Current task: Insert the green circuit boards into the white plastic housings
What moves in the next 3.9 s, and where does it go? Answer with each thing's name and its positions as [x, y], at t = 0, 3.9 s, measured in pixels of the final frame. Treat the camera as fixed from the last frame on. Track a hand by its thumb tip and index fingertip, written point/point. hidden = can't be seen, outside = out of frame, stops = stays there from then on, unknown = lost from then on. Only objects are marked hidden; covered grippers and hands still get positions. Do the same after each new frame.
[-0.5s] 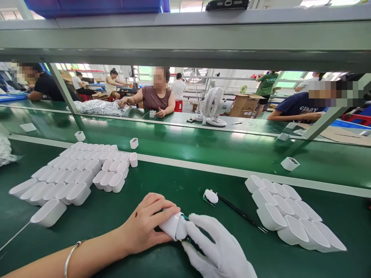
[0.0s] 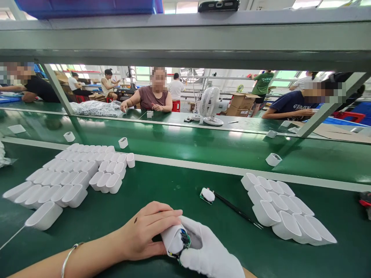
white plastic housing: [172, 238] [175, 219]
green circuit board with white cap: [182, 241] [175, 217]
black tweezers: [237, 209] [200, 211]
left hand: [172, 240]/[181, 221] [173, 234]/[180, 212]
right hand: [180, 259]/[174, 228] [186, 202]/[184, 201]

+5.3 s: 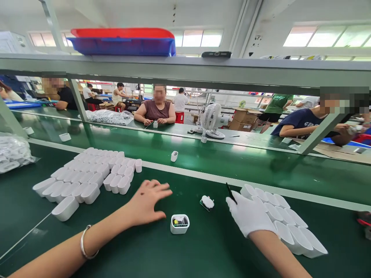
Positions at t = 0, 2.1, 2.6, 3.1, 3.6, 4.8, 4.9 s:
white plastic housing: hidden [180, 226] [182, 224] [181, 223] [185, 235] [183, 218] [183, 219]
green circuit board with white cap: [207, 202] hidden hidden [187, 225] [189, 238] [194, 231] [190, 230]
black tweezers: [231, 195] [243, 212] stops
left hand: [162, 211]/[171, 191] [180, 229]/[190, 206] [178, 219]/[188, 203] [180, 223]/[186, 203] [183, 233]/[193, 214] [177, 216]/[186, 197] [178, 218]/[187, 200]

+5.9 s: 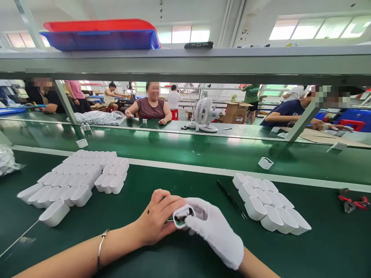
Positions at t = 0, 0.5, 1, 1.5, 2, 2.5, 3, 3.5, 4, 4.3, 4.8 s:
white plastic housing: hidden [175, 222] [175, 222] [175, 222] [175, 222] [175, 222] [183, 225] [200, 210] [198, 209] [201, 175] hidden
green circuit board with white cap: hidden [175, 219] [175, 219] [175, 219] [175, 219] [175, 219] [186, 220] hidden hidden hidden hidden
white plastic housing: [183, 216] [172, 192] [180, 202] [182, 208] [182, 208] [182, 207] [194, 204] [207, 200] [206, 198] [203, 166] hidden
green circuit board with white cap: [183, 217] [172, 189] [180, 199] [182, 205] [182, 205] [183, 205] hidden hidden hidden hidden hidden
black tweezers: [231, 198] [216, 194] [209, 187] [203, 197] [204, 197] [203, 206] [203, 214] stops
left hand: [179, 218]/[185, 200] [168, 196]/[171, 187] [176, 209]/[180, 199] [178, 213]/[183, 203] [179, 213]/[184, 205] [176, 216]/[183, 204] [164, 201]/[174, 195] [172, 201]/[179, 199] [171, 204]/[180, 202] [165, 200]/[175, 196] [124, 176]/[125, 172]
right hand: [184, 213]/[183, 204] [225, 200]/[219, 198] [208, 179]/[202, 178] [195, 189]/[196, 189] [201, 185]/[199, 188] [194, 204]/[190, 189] [177, 222]/[174, 213] [204, 185]/[194, 183] [204, 184]/[195, 183] [204, 157]/[203, 157] [196, 154]/[201, 149]

